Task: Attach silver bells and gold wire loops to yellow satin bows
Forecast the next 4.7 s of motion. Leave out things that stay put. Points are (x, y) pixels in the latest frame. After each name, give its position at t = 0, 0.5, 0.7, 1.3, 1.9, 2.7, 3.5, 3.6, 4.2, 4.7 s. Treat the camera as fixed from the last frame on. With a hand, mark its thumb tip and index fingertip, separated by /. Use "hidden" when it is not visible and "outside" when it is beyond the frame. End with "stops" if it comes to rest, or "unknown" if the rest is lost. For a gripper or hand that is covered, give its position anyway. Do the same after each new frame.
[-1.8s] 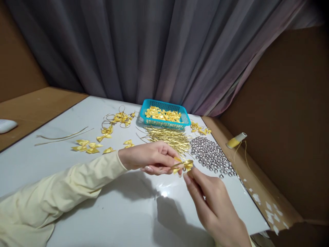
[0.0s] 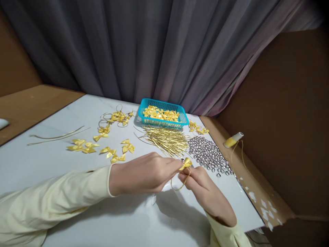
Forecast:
yellow satin bow with silver bell and gold loop: (186, 164) (185, 162) (184, 159) (178, 170) (178, 176) (176, 175) (175, 176) stops
left hand: (174, 172)/(172, 178) (177, 170)/(175, 175) (179, 168)/(176, 174) (174, 174)/(165, 182) (181, 178)/(169, 184) (175, 179)/(165, 188) (177, 180)/(165, 189) (178, 180)/(165, 188) (182, 175)/(165, 185) (180, 179)/(167, 185)
right hand: (183, 174)/(186, 188) (181, 171)/(187, 182) (190, 164)/(185, 157) (186, 179)/(183, 188) (185, 170)/(187, 179) (182, 182)/(180, 189) (181, 184)/(182, 193) (182, 184)/(181, 193) (183, 182)/(179, 189) (183, 182)/(179, 190)

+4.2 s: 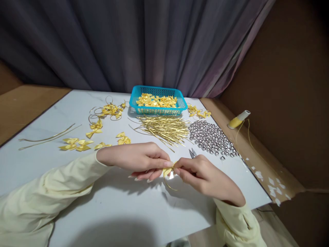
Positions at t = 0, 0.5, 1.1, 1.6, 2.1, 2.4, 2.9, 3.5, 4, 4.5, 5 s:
yellow satin bow with silver bell and gold loop: (169, 169) (170, 169) (172, 166) (171, 168) (171, 166) (172, 166) (172, 166) (172, 171) (172, 172) (174, 168) (174, 165)
left hand: (175, 166)/(156, 179) (174, 170)/(158, 178) (177, 173)/(161, 177) (174, 174)/(160, 178) (176, 175)/(162, 176) (175, 173)/(162, 179) (175, 174)/(163, 181) (177, 175)/(162, 186) (176, 173)/(162, 186) (177, 170)/(167, 184) (177, 167)/(169, 181)
right hand: (178, 172)/(174, 179) (179, 172)/(175, 180) (181, 169)/(177, 178) (181, 174)/(178, 181) (180, 174)/(177, 180) (180, 173)/(182, 181) (178, 173)/(175, 177) (180, 177)/(176, 183) (182, 175)/(178, 182) (181, 171)/(178, 179) (181, 167)/(179, 176)

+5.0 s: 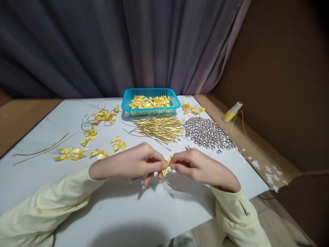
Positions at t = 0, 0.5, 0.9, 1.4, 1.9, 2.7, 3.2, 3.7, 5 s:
yellow satin bow with silver bell and gold loop: (167, 166) (166, 170) (165, 173) (167, 165) (167, 163) (169, 163) (170, 159) (167, 143) (156, 130)
left hand: (169, 167)/(163, 182) (168, 169)/(162, 184) (169, 171)/(161, 184) (165, 169)/(159, 181) (161, 171)/(156, 182) (169, 164)/(158, 178) (173, 160)/(163, 177) (163, 138)/(164, 155) (155, 126)/(159, 140)
right hand: (174, 167)/(173, 176) (174, 171)/(173, 179) (174, 171)/(173, 180) (174, 166)/(172, 168) (186, 168)/(179, 176) (176, 166)/(180, 178) (175, 170)/(174, 185) (174, 165)/(171, 165) (176, 211)/(169, 205)

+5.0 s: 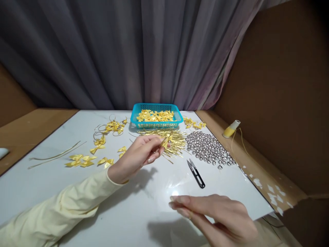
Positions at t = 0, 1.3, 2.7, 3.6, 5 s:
yellow satin bow with silver bell and gold loop: (167, 141) (178, 164) (178, 193) (177, 193) (178, 169)
left hand: (166, 138)/(168, 150) (177, 169)/(171, 185) (175, 198)/(165, 212) (177, 197)/(164, 209) (180, 170)/(171, 187)
right hand: (183, 214)/(179, 202) (196, 167)/(189, 164) (183, 196)/(183, 203) (183, 194)/(185, 205) (181, 185)/(177, 199)

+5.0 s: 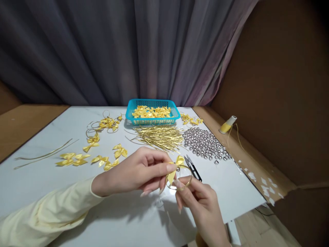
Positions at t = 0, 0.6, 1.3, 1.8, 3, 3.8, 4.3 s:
yellow satin bow with silver bell and gold loop: (177, 165) (177, 164) (176, 163) (179, 171) (179, 182) (177, 185) (175, 189)
left hand: (178, 166)/(170, 184) (178, 165)/(173, 183) (175, 167)/(167, 185) (177, 176)/(170, 190) (179, 184)/(168, 198) (179, 187)/(168, 200) (184, 194)/(166, 202)
right hand: (180, 181)/(175, 195) (182, 181)/(179, 198) (183, 195)/(175, 199) (188, 184)/(181, 183) (189, 181)/(190, 197) (182, 185)/(183, 194) (180, 189)/(181, 198)

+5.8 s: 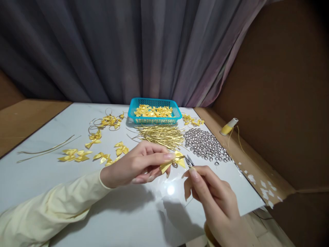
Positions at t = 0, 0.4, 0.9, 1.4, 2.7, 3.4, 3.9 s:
yellow satin bow with silver bell and gold loop: (175, 160) (173, 160) (174, 160) (175, 164) (175, 178) (176, 175) (177, 175)
left hand: (175, 155)/(169, 176) (172, 153)/(164, 173) (172, 154)/(165, 174) (175, 161)/(169, 179) (178, 182)/(170, 192) (176, 173)/(171, 187) (178, 176)/(172, 187)
right hand: (194, 175)/(185, 187) (193, 174)/(184, 190) (195, 171)/(189, 187) (206, 177)/(198, 192) (194, 171)/(181, 179) (186, 187)/(183, 204) (184, 185)/(189, 207)

